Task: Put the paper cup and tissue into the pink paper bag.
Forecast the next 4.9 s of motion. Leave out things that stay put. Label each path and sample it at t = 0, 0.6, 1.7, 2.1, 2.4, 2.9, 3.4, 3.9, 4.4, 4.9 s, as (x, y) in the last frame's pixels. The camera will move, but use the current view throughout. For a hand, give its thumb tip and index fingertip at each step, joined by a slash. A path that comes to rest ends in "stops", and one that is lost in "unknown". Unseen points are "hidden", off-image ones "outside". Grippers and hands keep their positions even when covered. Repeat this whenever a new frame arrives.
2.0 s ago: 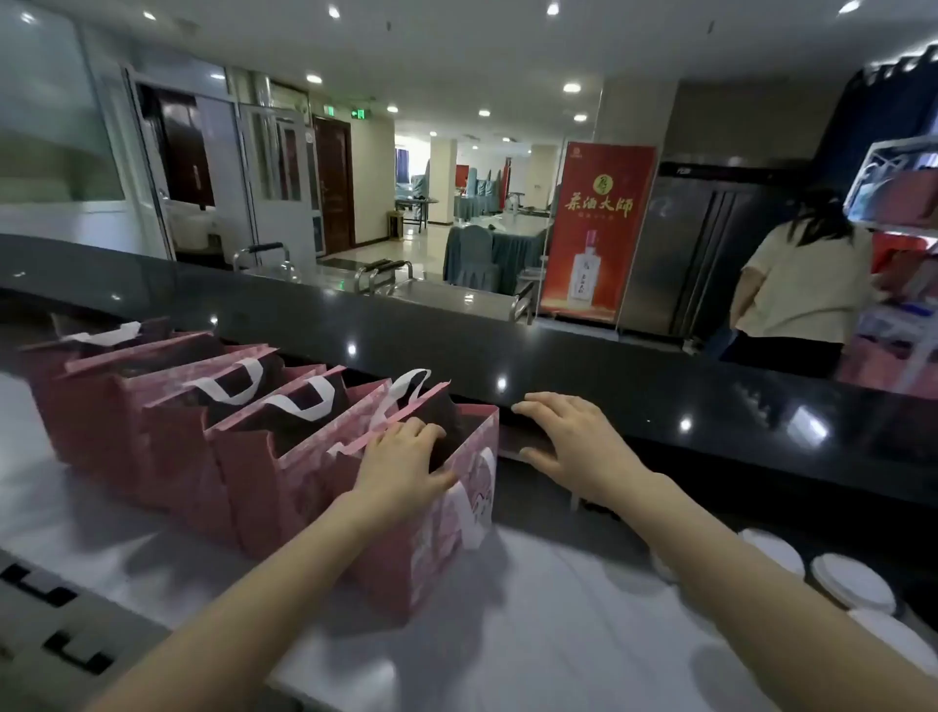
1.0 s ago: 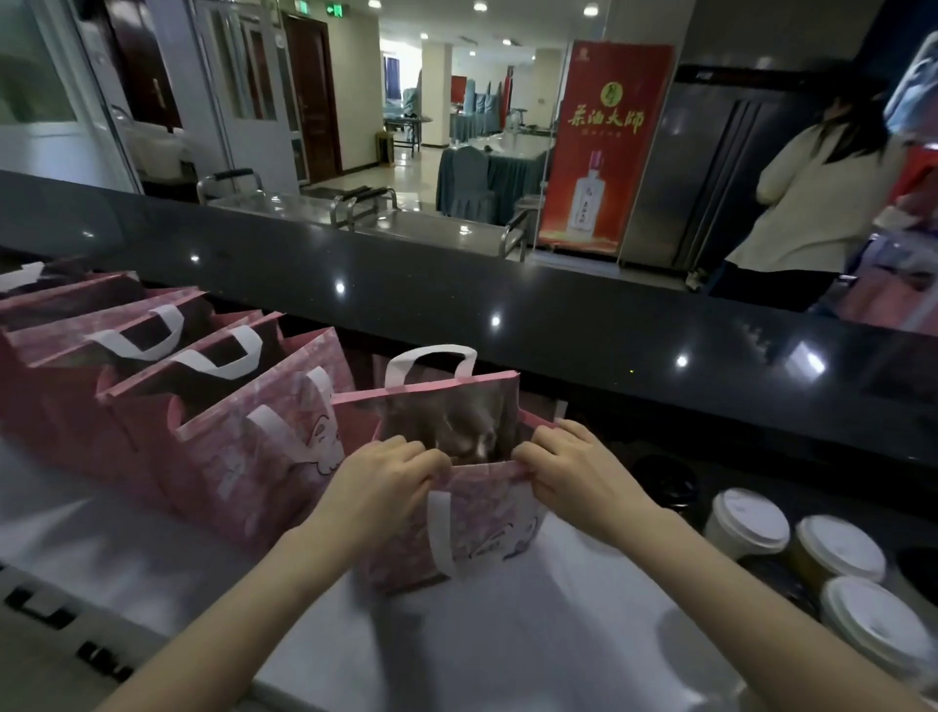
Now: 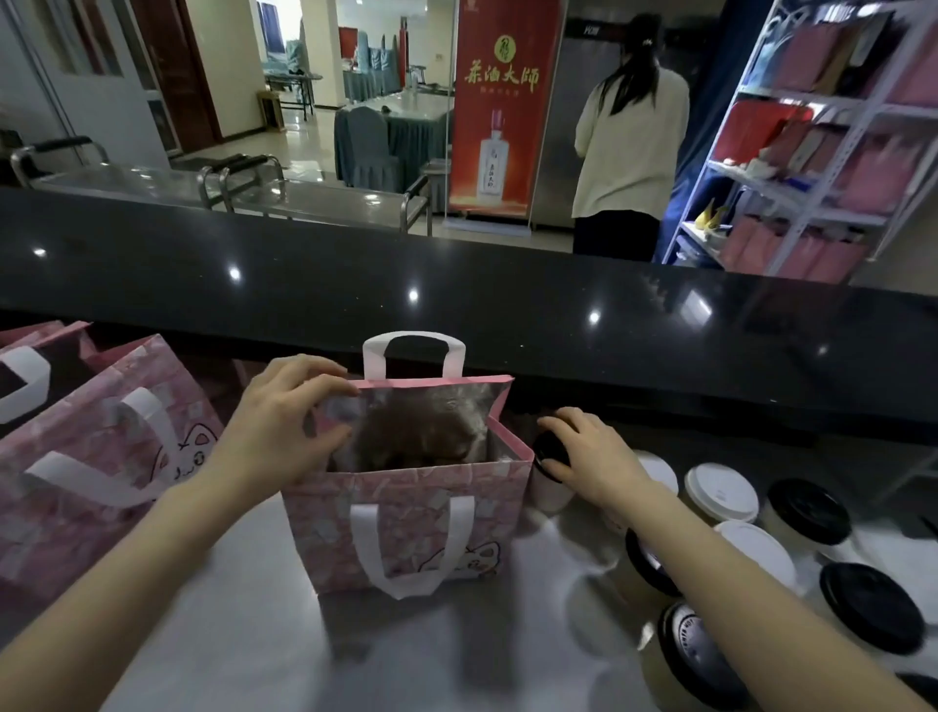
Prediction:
pink paper bag with cat print: (410, 492) (414, 502) (404, 533) (398, 536) (400, 540) (398, 528) (405, 524) (399, 524) (408, 516) (424, 524)
white paper cup with black lid: (551, 473) (552, 477) (408, 528) (426, 571) (389, 543) (368, 532) (380, 537) (375, 539) (403, 558) (412, 564)
left hand: (342, 435)/(348, 397) (369, 477)/(380, 394) (371, 559)/(370, 418) (341, 555)/(357, 418) (349, 598)/(364, 423) (356, 597)/(364, 420) (357, 582)/(364, 414) (354, 589)/(362, 420) (363, 531)/(371, 401) (448, 524)/(456, 409)
right hand: (541, 459)/(540, 414) (557, 495)/(538, 434) (417, 564)/(376, 474) (440, 608)/(399, 510) (402, 572)/(362, 483) (389, 552)/(350, 489) (396, 552)/(356, 497) (398, 562)/(363, 501) (385, 538)/(389, 496) (528, 544)/(507, 506)

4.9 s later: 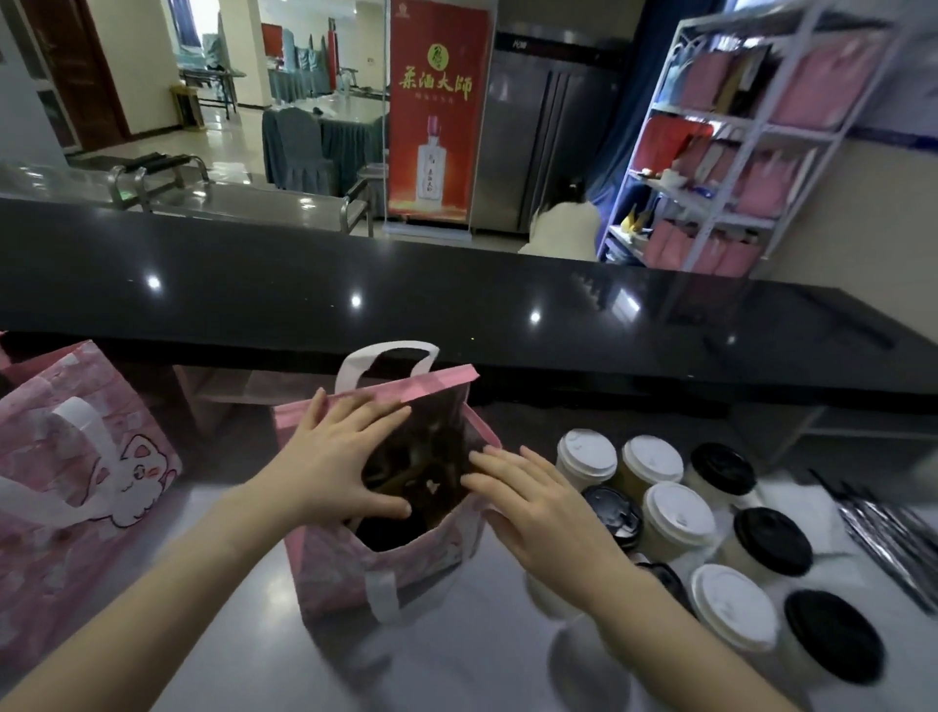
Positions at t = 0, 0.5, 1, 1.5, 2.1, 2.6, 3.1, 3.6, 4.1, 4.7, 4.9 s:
pink paper bag with cat print: (388, 506) (405, 514) (402, 511) (380, 527) (385, 512) (380, 491) (371, 482) (377, 480) (381, 479) (364, 483) (365, 489)
white paper cup with black lid: (326, 510) (308, 473) stops
brown paper cup with black lid: (663, 587) (631, 602) (613, 527) (447, 461) (405, 475) (404, 468) (411, 470) (413, 479) (406, 511) (402, 516) (389, 476)
left hand: (412, 503)/(413, 397) (402, 514)/(398, 414) (404, 540)/(403, 428) (393, 547)/(378, 439) (385, 568)/(377, 425) (384, 550)/(371, 409) (384, 524)/(350, 392) (388, 525)/(354, 391) (386, 536)/(356, 392) (356, 498)/(340, 400) (350, 534)/(358, 458)
right hand: (487, 513)/(466, 481) (625, 621)/(620, 544) (617, 572)/(591, 472) (459, 503)/(422, 407) (438, 505)/(391, 458) (421, 492)/(393, 429) (437, 466)/(394, 438) (435, 483)/(392, 444) (415, 538)/(395, 479) (396, 496)/(398, 455) (446, 501)/(452, 468)

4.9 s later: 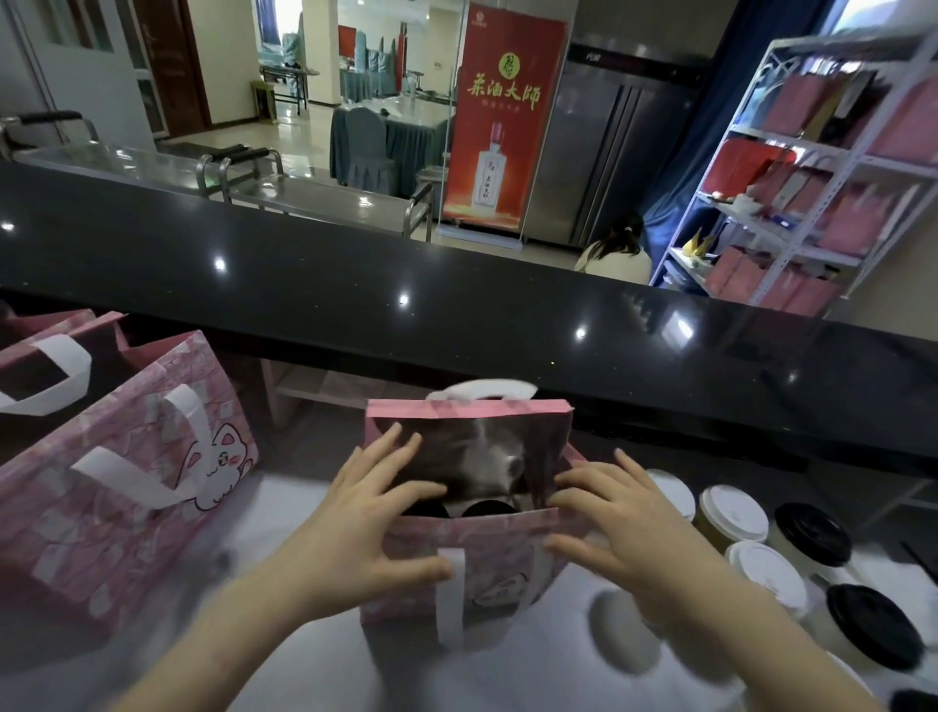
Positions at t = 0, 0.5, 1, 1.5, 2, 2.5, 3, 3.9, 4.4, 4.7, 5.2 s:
pink paper bag with cat print: (469, 521) (478, 516) (583, 526) hidden hidden hidden hidden (488, 520) (475, 518) (490, 515) (485, 519)
white tissue: (900, 594) (900, 594) (900, 594) (900, 594) (893, 608) (936, 573) outside (528, 450) (486, 515) (525, 497) (525, 497)
left hand: (452, 568)/(455, 484) (451, 520)/(458, 496) (776, 554)/(771, 553) outside (896, 577)/(878, 534) outside/(930, 561) outside (453, 472)/(436, 390) (455, 520)/(425, 411) (518, 463)/(510, 413) (911, 538)/(904, 542)
right hand: (546, 544)/(542, 504) (590, 510)/(581, 476) (826, 566)/(822, 555) outside (899, 587)/(887, 546) outside outside (532, 420)/(513, 394) (483, 478)/(471, 424) (560, 471)/(554, 437) outside

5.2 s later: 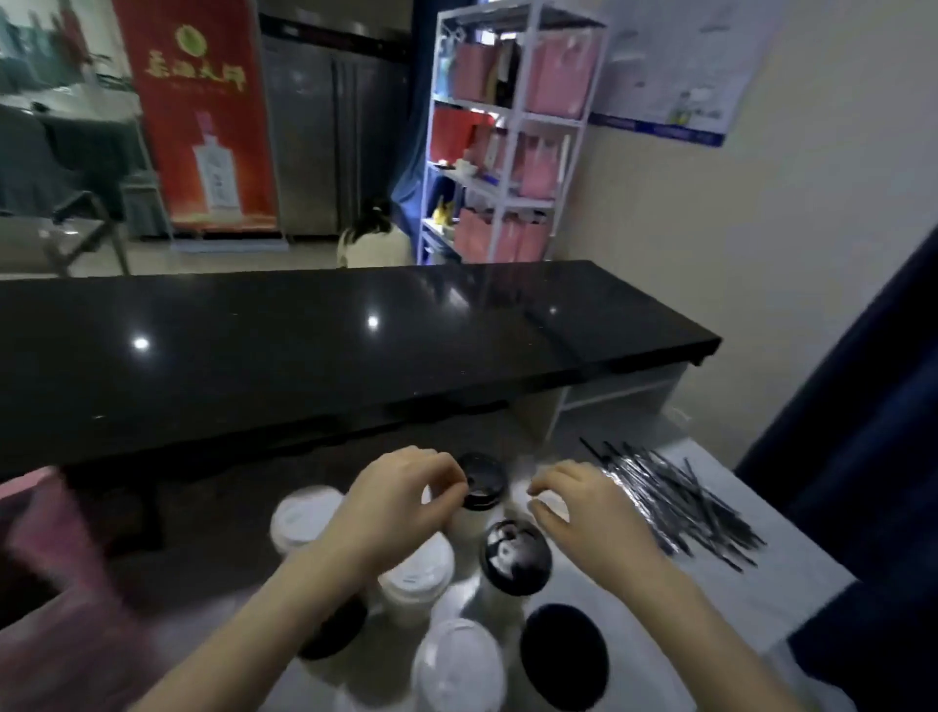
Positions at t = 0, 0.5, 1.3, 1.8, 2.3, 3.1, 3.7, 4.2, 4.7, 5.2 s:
pink paper bag with cat print: (59, 602) (59, 602) (59, 602) (59, 602) (59, 602) (59, 602) outside outside outside outside
bunch of wrapped black straws: hidden (646, 493) (665, 498) (626, 455) (225, 481) outside hidden hidden hidden hidden
left hand: (462, 484)/(461, 490) (629, 501)/(632, 492) (649, 492)/(644, 486) (607, 454)/(612, 443) (194, 502)/(197, 474) outside outside outside outside outside
right hand: (531, 503)/(531, 497) (651, 524)/(659, 506) (683, 513)/(677, 510) (644, 464)/(630, 446) (294, 467)/(262, 452) outside outside outside outside (8, 581)/outside

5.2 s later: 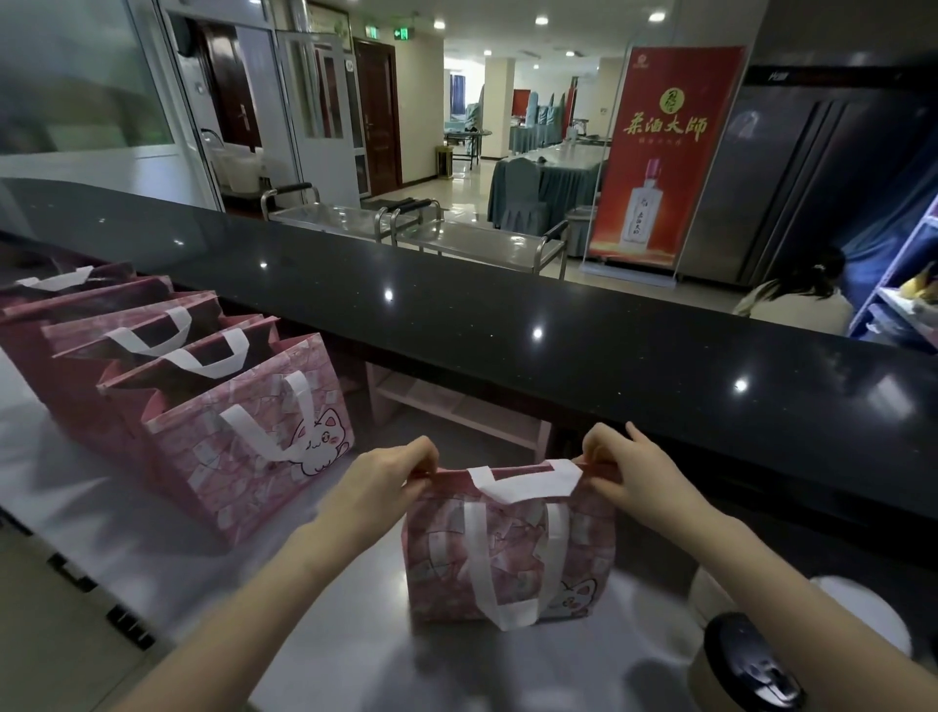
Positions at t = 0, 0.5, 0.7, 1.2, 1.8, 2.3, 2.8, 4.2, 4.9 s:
pink paper bag with cat print: (509, 543) (510, 543) (511, 546) (512, 548) (508, 540) (495, 545) (504, 571) (542, 688) (825, 494)
left hand: (429, 478)/(429, 472) (461, 440)/(474, 444) (506, 484)/(498, 464) (499, 474)/(493, 466) (466, 467)/(465, 452) (413, 489)/(406, 490) (472, 566)/(451, 573) outside/(475, 653) (729, 549)/(691, 410)
right hand: (584, 481)/(585, 465) (575, 438)/(557, 430) (542, 482)/(539, 462) (536, 477)/(531, 468) (561, 468)/(556, 460) (578, 463)/(569, 453) (564, 546)/(572, 526) outside/(600, 666) (791, 557)/(916, 461)

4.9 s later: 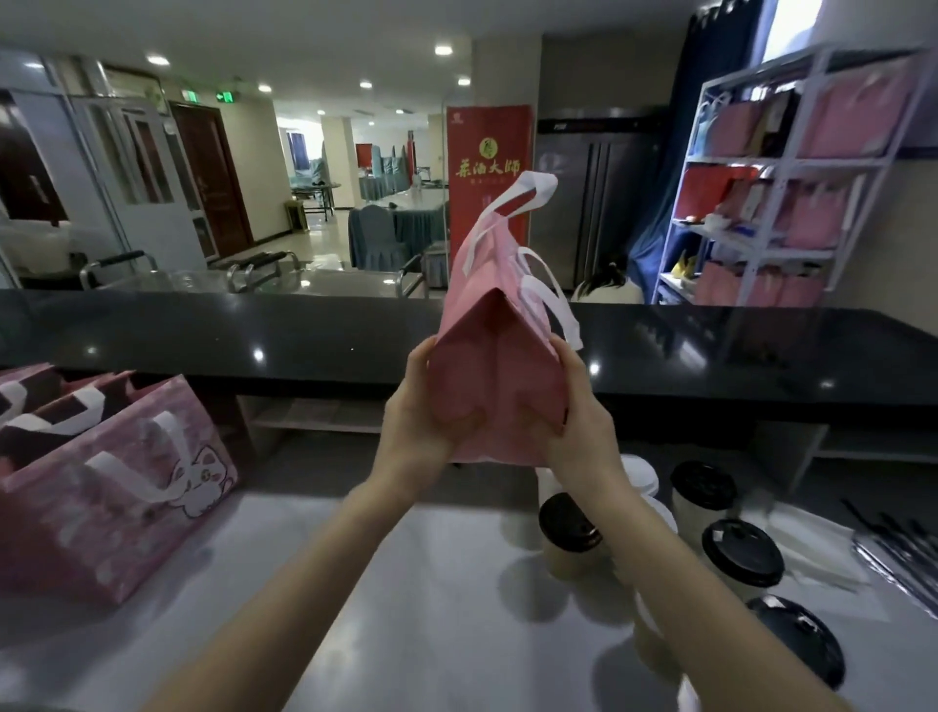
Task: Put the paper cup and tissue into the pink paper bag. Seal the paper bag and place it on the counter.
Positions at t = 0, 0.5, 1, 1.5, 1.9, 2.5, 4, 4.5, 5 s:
pink paper bag with cat print: (498, 352) (490, 308) (487, 288) (483, 298) stops
pink paper bag with cat print: (117, 484) (117, 484) (117, 484) (117, 484) (121, 474) (136, 492) (409, 498) (396, 493) (403, 506)
brown paper cup with black lid: (569, 534) (569, 534) hidden hidden hidden hidden (560, 538) (543, 481) (406, 419)
left hand: (490, 416)/(445, 335) (487, 350)/(462, 297) (475, 330)/(454, 288) (298, 419)/(300, 423) (69, 488)/(68, 480) (76, 458)/(69, 458) (356, 450)/(366, 400) (365, 490)/(377, 418) (375, 497)/(380, 418)
right hand: (522, 410)/(552, 333) (517, 352)/(531, 295) (509, 326)/(523, 275) (367, 398)/(353, 374) (185, 452)/(168, 435) (143, 424)/(136, 422) (544, 538)/(545, 484) (533, 504)/(522, 440) (400, 446)/(387, 374)

